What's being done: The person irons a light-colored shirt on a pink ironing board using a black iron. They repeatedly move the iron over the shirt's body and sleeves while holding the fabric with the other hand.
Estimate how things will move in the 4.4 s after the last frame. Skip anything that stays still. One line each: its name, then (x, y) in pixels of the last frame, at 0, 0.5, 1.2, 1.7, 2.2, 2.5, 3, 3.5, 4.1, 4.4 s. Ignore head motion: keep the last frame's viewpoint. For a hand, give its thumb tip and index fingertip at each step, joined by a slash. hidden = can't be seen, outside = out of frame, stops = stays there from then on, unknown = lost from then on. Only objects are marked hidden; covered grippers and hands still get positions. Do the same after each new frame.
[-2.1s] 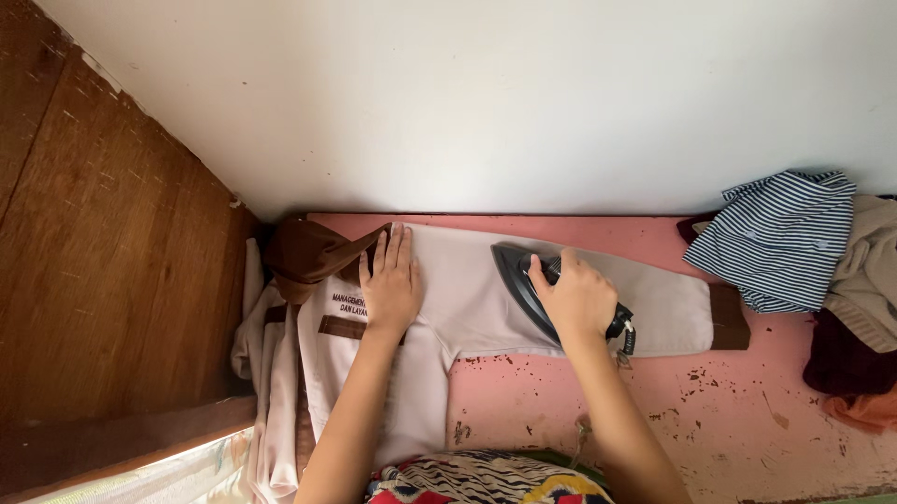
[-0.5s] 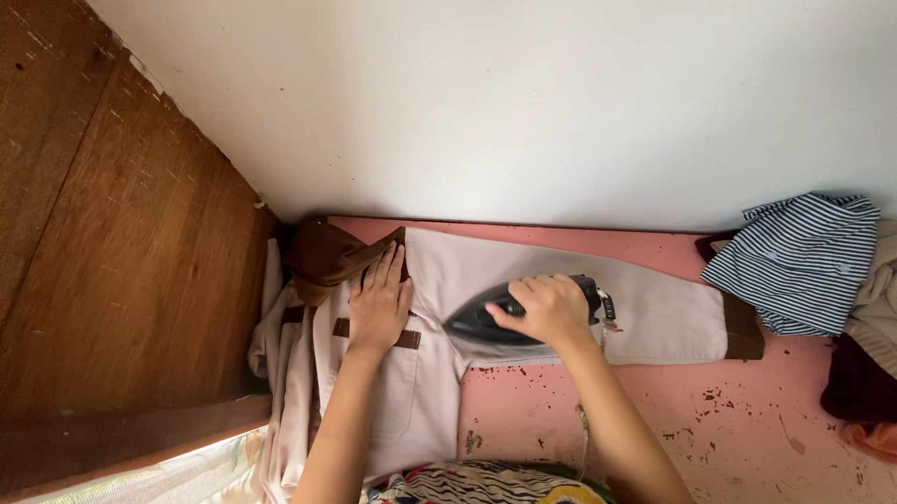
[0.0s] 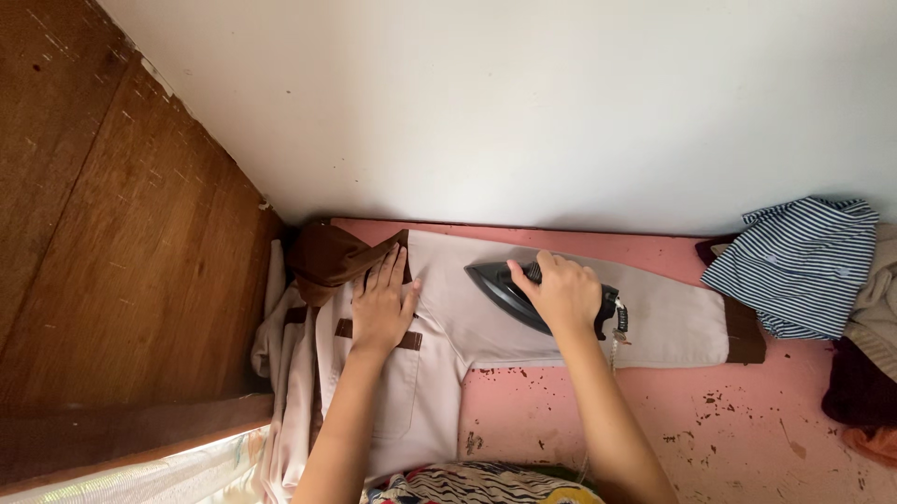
black clothes iron: (540, 297) (531, 302) (503, 294) (490, 297) (474, 270) (485, 284) (495, 285) (490, 293) (536, 316) (498, 273)
left hand: (414, 283)/(399, 249) (414, 283)/(400, 250) (410, 284)/(398, 250) (409, 284)/(397, 250) (407, 283)/(399, 248) (407, 280)/(396, 246) (405, 283)/(405, 249) (407, 281)/(405, 247) (417, 283)/(406, 246) (439, 282)/(417, 246)
right hand: (513, 262)/(546, 269) (498, 273)/(529, 279) (467, 260)/(504, 268) (452, 275)/(489, 273) (439, 238)/(475, 248) (451, 261)/(484, 260) (457, 263)/(491, 255) (456, 271)/(487, 265) (501, 294)/(537, 297) (471, 232)/(504, 249)

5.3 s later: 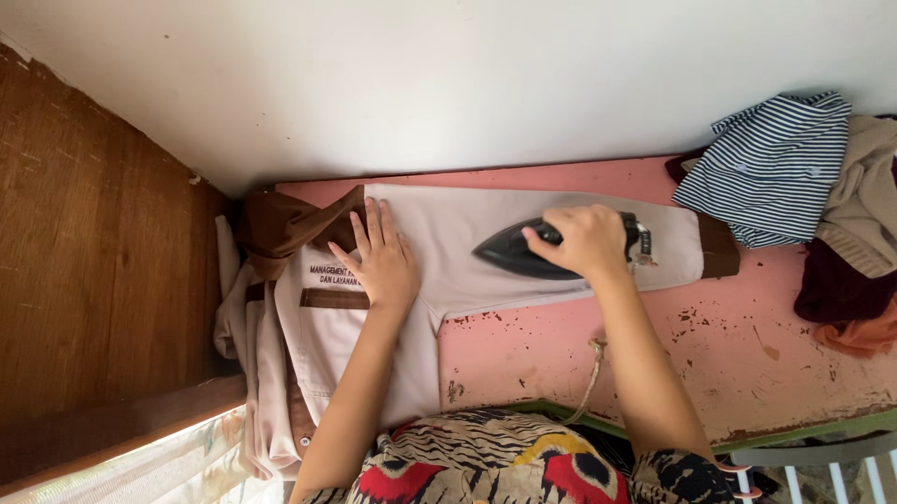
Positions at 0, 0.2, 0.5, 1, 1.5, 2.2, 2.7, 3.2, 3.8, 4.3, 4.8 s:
black clothes iron: (556, 246) (552, 247) (548, 234) (541, 239) (543, 256) (565, 258) (550, 230) (550, 248) (529, 245) (512, 228) (515, 253)
right hand: (529, 226)/(558, 227) (521, 222)/(559, 230) (525, 195)/(552, 210) (512, 208)/(544, 218) (515, 242)/(540, 236) (538, 243)/(567, 242) (526, 191)/(555, 206) (519, 227)/(551, 232) (498, 233)/(519, 230) (483, 196)/(509, 204) (482, 242)/(510, 241)

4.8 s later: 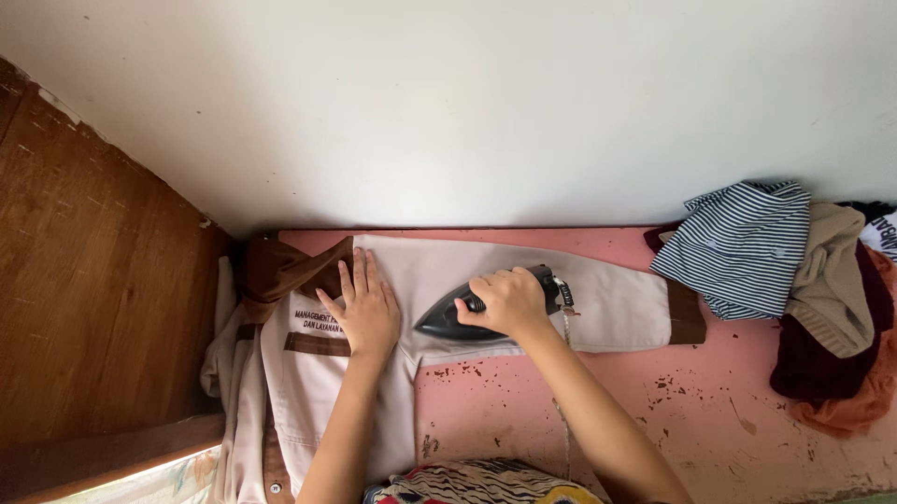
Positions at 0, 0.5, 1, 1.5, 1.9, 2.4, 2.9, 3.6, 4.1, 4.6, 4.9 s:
black clothes iron: (491, 308) (478, 294) (503, 296) (514, 322) (535, 289) (542, 302) (540, 311) (535, 306) (536, 311) (547, 308) (518, 302)
left hand: (383, 287)/(365, 253) (382, 286)/(363, 254) (383, 286)/(365, 253) (382, 285)/(365, 253) (382, 288)/(366, 254) (383, 286)/(366, 253) (384, 286)/(367, 252) (394, 285)/(379, 255) (494, 407)/(512, 333) (509, 465)/(505, 372) (416, 302)/(411, 301)
right hand: (460, 296)/(486, 296) (449, 271)/(474, 275) (475, 271)/(503, 277) (487, 316)/(513, 311) (511, 256)/(538, 268) (514, 285)/(545, 287) (513, 300)/(538, 296) (506, 292)/(535, 289) (506, 291)/(538, 293) (507, 289)/(541, 291) (482, 288)/(516, 289)

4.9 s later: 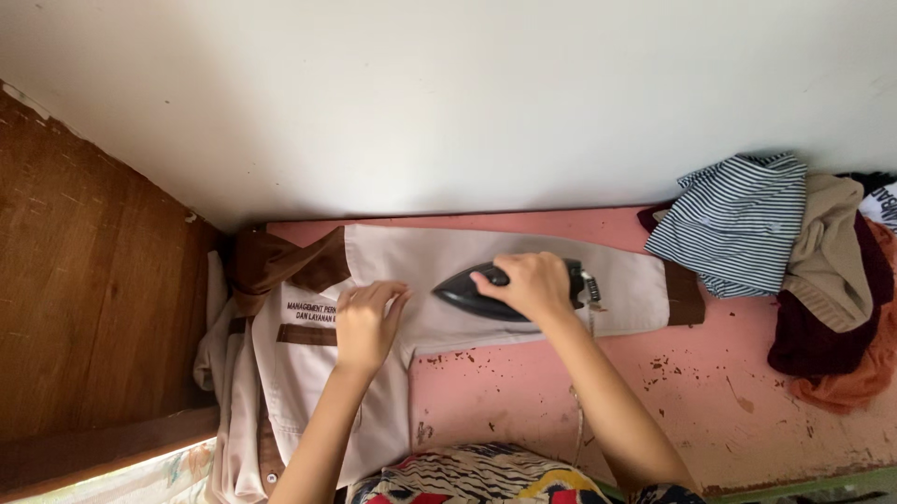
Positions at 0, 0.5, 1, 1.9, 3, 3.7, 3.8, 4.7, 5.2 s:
black clothes iron: (509, 290) (452, 277) (442, 276) (421, 280) (548, 302) (619, 292) (621, 300) (633, 321) (628, 320)
left hand: (407, 292)/(401, 291) (351, 297)/(343, 295) (349, 294)/(345, 299) (360, 298)/(343, 261) (436, 277)/(417, 240) (433, 276)/(417, 241) (432, 277)/(416, 242) (379, 272)/(359, 244) (343, 289)/(328, 262)
right hand: (473, 276)/(507, 277) (413, 252)/(450, 260) (402, 245)/(438, 252) (385, 244)/(419, 250) (516, 276)/(552, 281) (598, 247)/(628, 266) (590, 267)/(621, 276) (593, 304)/(637, 303) (597, 301)/(630, 300)

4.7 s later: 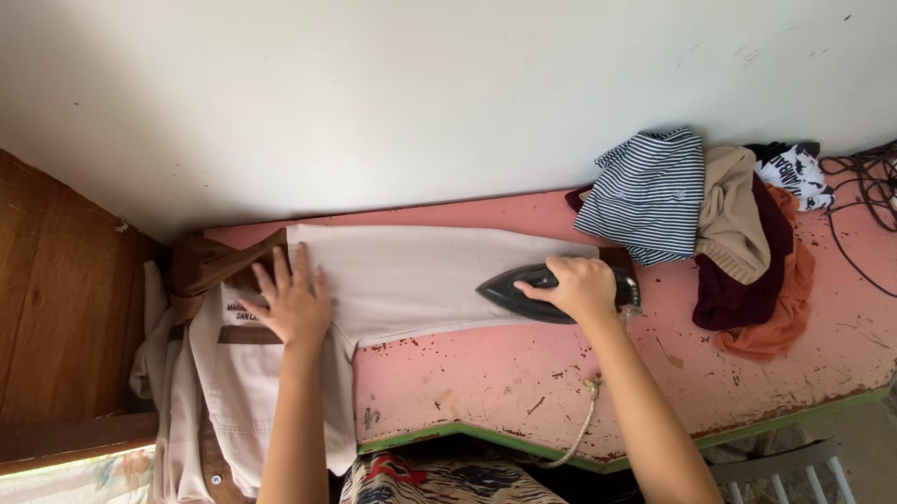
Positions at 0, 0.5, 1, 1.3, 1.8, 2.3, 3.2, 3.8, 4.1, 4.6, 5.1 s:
black clothes iron: (555, 293) (552, 292) (535, 286) (516, 280) (488, 284) (475, 294) (368, 311) (376, 295) (387, 302) (386, 311) (333, 306)
left hand: (318, 268)/(297, 243) (283, 288)/(268, 262) (285, 296)/(266, 266) (283, 296)/(265, 265) (302, 315)/(276, 282) (321, 340)/(288, 292) (327, 365)/(274, 295) (328, 365)/(277, 296) (328, 364)/(275, 295) (323, 354)/(283, 298) (300, 337)/(276, 300)
right hand: (518, 280)/(559, 275) (521, 277)/(553, 273) (502, 271)/(530, 265) (487, 252)/(515, 255) (461, 260)/(490, 266) (449, 279)/(474, 273) (330, 314)/(369, 299) (337, 279)/(379, 278) (351, 292)/(391, 286) (348, 302)/(390, 294) (315, 276)/(343, 270)

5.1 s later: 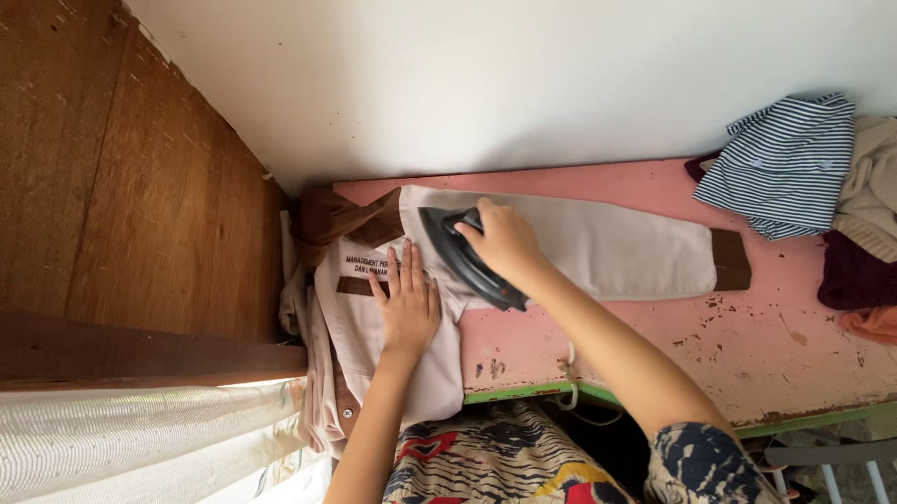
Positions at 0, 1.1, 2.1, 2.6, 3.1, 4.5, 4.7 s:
black clothes iron: (474, 256) (455, 239) (482, 254) (500, 241) (583, 259) (599, 256) (596, 249)
left hand: (432, 285)/(412, 248) (414, 238)/(402, 202) (415, 240)/(405, 200) (415, 240)/(405, 201) (413, 239)/(406, 200) (530, 235)/(520, 202) (529, 234)/(518, 201)
right hand: (460, 226)/(484, 222) (430, 207)/(454, 195) (459, 228)/(483, 225) (478, 217)/(500, 212) (561, 236)/(590, 234) (593, 214)/(621, 195) (594, 206)/(608, 199)

